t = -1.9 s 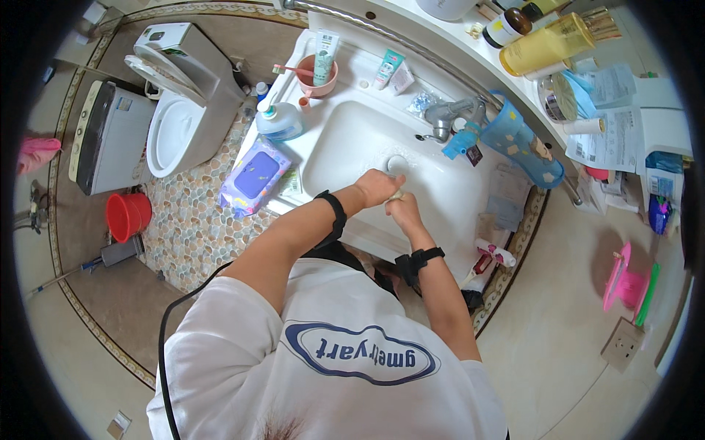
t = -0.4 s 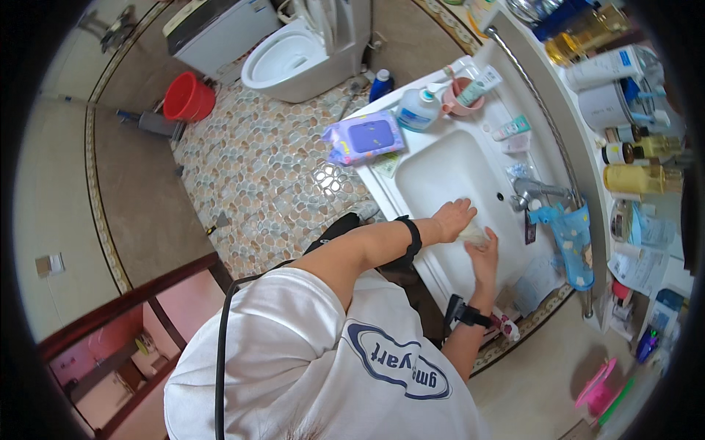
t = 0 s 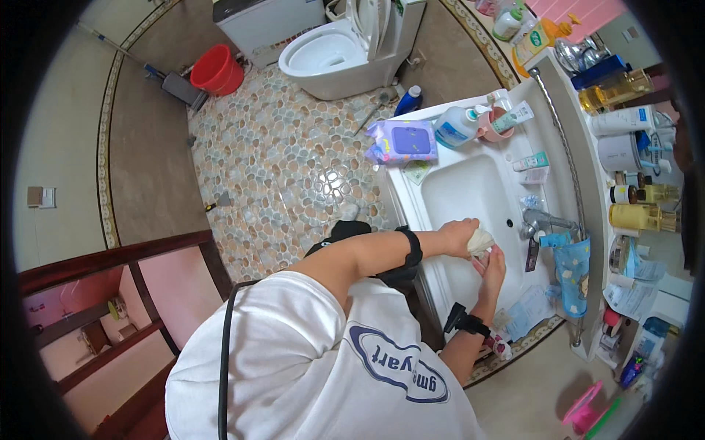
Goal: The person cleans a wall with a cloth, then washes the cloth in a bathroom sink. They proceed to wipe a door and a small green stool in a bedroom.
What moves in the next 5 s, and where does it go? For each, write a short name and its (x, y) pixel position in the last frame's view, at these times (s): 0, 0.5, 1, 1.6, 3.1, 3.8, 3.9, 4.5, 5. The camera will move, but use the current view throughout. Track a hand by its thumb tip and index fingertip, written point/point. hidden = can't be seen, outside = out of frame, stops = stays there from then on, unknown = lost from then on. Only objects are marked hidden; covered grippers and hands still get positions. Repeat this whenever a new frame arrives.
cream cleaning cloth: (479, 242) (403, 210) (243, 172) (191, 207) (132, 176) (154, 170) (157, 179) (151, 199) (157, 239)
left hand: (469, 258)/(474, 229) (400, 235)/(404, 216) (229, 177)/(238, 170) (190, 230)/(181, 231) (129, 202)/(128, 195) (132, 183)/(133, 181) (133, 191)/(134, 188) (149, 200)/(157, 197) (143, 242)/(144, 233)
right hand: (492, 249)/(490, 245) (409, 215)/(415, 201) (261, 168)/(265, 167) (188, 182)/(187, 185) (142, 143)/(132, 140) (164, 116)/(163, 111) (163, 127)/(163, 122) (158, 210)/(154, 205) (152, 225)/(160, 238)

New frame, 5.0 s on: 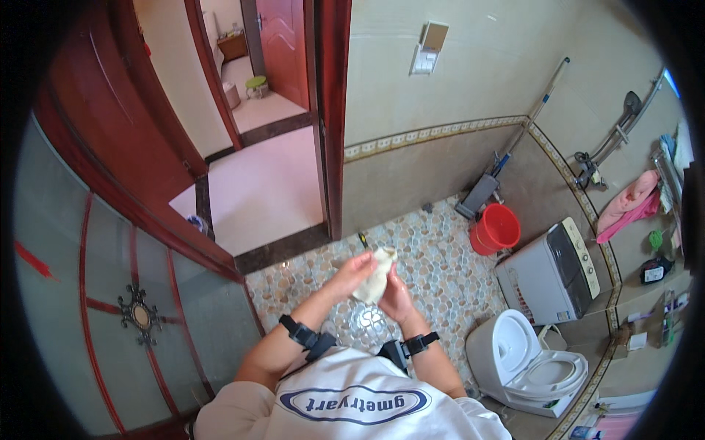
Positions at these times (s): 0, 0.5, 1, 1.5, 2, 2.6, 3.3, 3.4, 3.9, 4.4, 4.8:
cream cleaning cloth: (376, 275) (328, 267) (323, 152) (323, 97) (324, 151) (266, 192) (225, 174) (221, 177) (218, 134) (227, 103) (233, 81)
left hand: (377, 264)/(384, 260) (325, 263)/(329, 247) (277, 228)/(273, 212) (305, 163)/(312, 132) (307, 174)/(309, 152) (274, 206)/(273, 206) (231, 180)/(220, 169) (227, 179)/(218, 171) (213, 132)/(213, 128) (226, 103)/(227, 100) (227, 80)/(227, 79)
right hand: (391, 267)/(371, 266) (328, 253)/(319, 255) (325, 154)/(323, 145) (335, 82)/(319, 69) (333, 149)/(317, 141) (267, 192)/(262, 189) (223, 177)/(224, 182) (219, 174)/(219, 179) (229, 129)/(230, 133) (232, 94)/(227, 107) (233, 78)/(234, 83)

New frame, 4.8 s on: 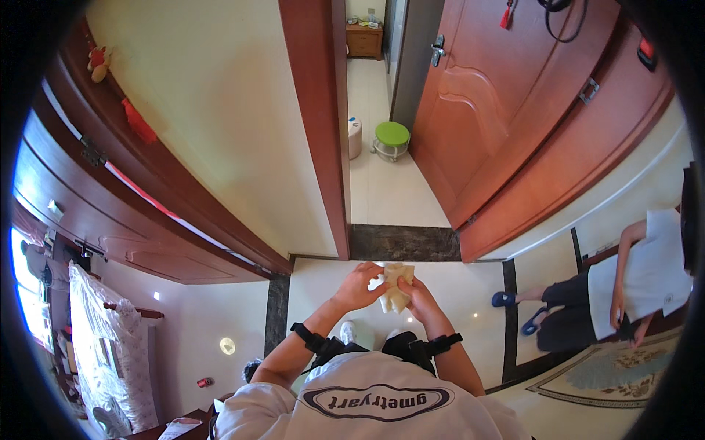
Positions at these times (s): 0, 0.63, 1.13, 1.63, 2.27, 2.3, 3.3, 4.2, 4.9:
cream cleaning cloth: (395, 286) (445, 190) (556, 156) (641, 108) (591, 171) (588, 175) (595, 167) (582, 141) (525, 208)
left hand: (384, 286)/(383, 273) (400, 220)/(407, 203) (462, 194)/(469, 179) (485, 174)/(492, 161) (540, 177)/(550, 163) (539, 178)/(548, 164) (525, 187)/(534, 171) (495, 193)/(499, 177) (479, 181)/(478, 163)
right hand: (399, 277)/(393, 273) (447, 184)/(442, 181) (556, 160)/(559, 158) (643, 115)/(653, 104) (583, 177)/(590, 167) (580, 180)/(586, 170) (587, 173)/(588, 162) (573, 158)/(572, 149) (524, 216)/(522, 213)

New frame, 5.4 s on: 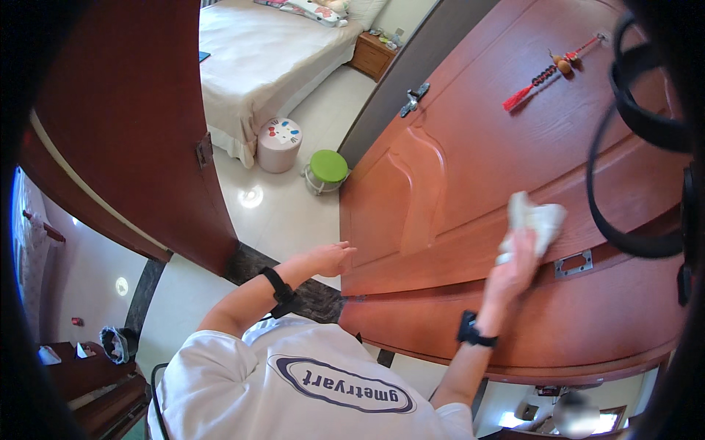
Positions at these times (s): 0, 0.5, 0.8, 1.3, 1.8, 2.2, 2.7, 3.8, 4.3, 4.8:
cream cleaning cloth: (531, 228) (479, 235) (415, 291) (296, 169) (179, 63) (205, 144) (277, 203) (336, 170) (353, 154) (323, 152)
left hand: (343, 272)/(353, 249) (329, 260)/(334, 236) (311, 253)/(313, 229) (257, 223)/(247, 193) (204, 227)/(196, 198) (211, 234)/(209, 208) (227, 244)/(229, 224) (310, 149)/(309, 142) (313, 118)/(315, 115) (290, 137)/(289, 137)
right hand: (508, 247)/(513, 229) (473, 252)/(469, 236) (409, 280)/(410, 271) (309, 166)/(301, 148) (180, 38)/(206, 2) (202, 151)/(210, 128) (272, 193)/(271, 185) (338, 163)/(335, 163) (355, 147)/(354, 148) (323, 147)/(325, 147)

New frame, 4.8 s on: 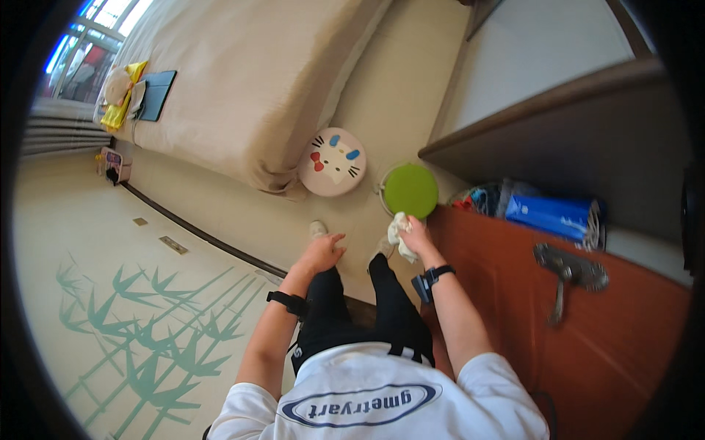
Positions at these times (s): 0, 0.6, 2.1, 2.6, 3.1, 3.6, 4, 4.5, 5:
cream cleaning cloth: (401, 235) (385, 185) (391, 271) (426, 186) (431, 191) (406, 192) (410, 196) (430, 178) (398, 175)
green round wheeled stool: (410, 191) (410, 191) (410, 191) (410, 191) (412, 203) (402, 187) (401, 206) (395, 190) (377, 153)
pink Hello Kitty stool: (333, 161) (336, 163) (351, 257) (357, 259) stops
left hand: (343, 251)/(342, 236) (314, 192)/(308, 188) (330, 257)/(330, 257) (353, 224)/(351, 217) (401, 200)/(397, 195) (390, 194)/(389, 183) (389, 211)/(389, 198) (369, 196)/(374, 180) (344, 154)/(359, 144)
right hand: (400, 230)/(404, 217) (387, 179)/(383, 164) (386, 260)/(386, 259) (425, 190)/(431, 179) (434, 189)/(439, 180) (394, 208)/(402, 194) (410, 194)/(418, 184) (416, 179)/(432, 169) (391, 187)/(391, 174)

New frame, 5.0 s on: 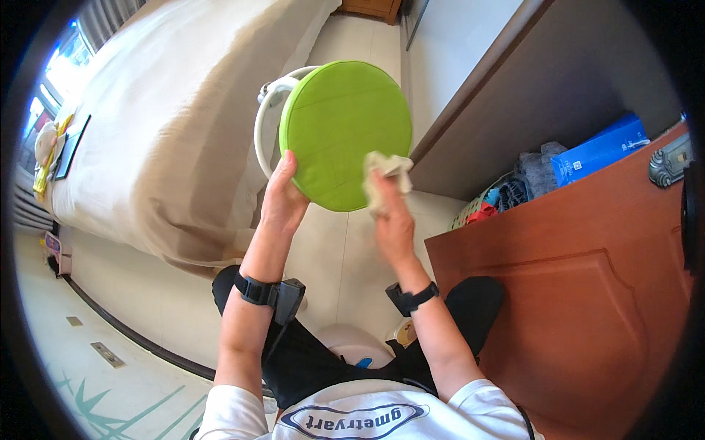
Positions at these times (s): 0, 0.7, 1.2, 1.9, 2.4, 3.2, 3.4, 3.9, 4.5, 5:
cream cleaning cloth: (388, 177) (356, 156) (442, 158) (360, 168) (342, 177) (361, 162) (371, 155) (333, 141) (342, 193) (452, 169)
green round wheeled stool: (345, 135) (371, 145) (370, 152) (372, 147) (367, 145) (367, 142) (368, 146) (370, 151) (368, 145) (368, 139)
left hand: (285, 150)/(309, 140) (314, 174)/(321, 154) (309, 171)/(321, 157) (314, 170)/(324, 157) (312, 167)/(323, 156) (309, 162)/(325, 152) (311, 163)/(328, 152) (297, 164)/(323, 155) (292, 160)/(320, 151) (283, 157)/(308, 146)
right hand: (381, 205)/(377, 175) (349, 179)/(320, 156) (453, 155)/(457, 145) (365, 188)/(351, 169) (355, 191)/(345, 176) (376, 180)/(367, 160) (388, 172)/(381, 155) (359, 153)/(345, 135) (359, 214)/(340, 203) (452, 162)/(448, 151)

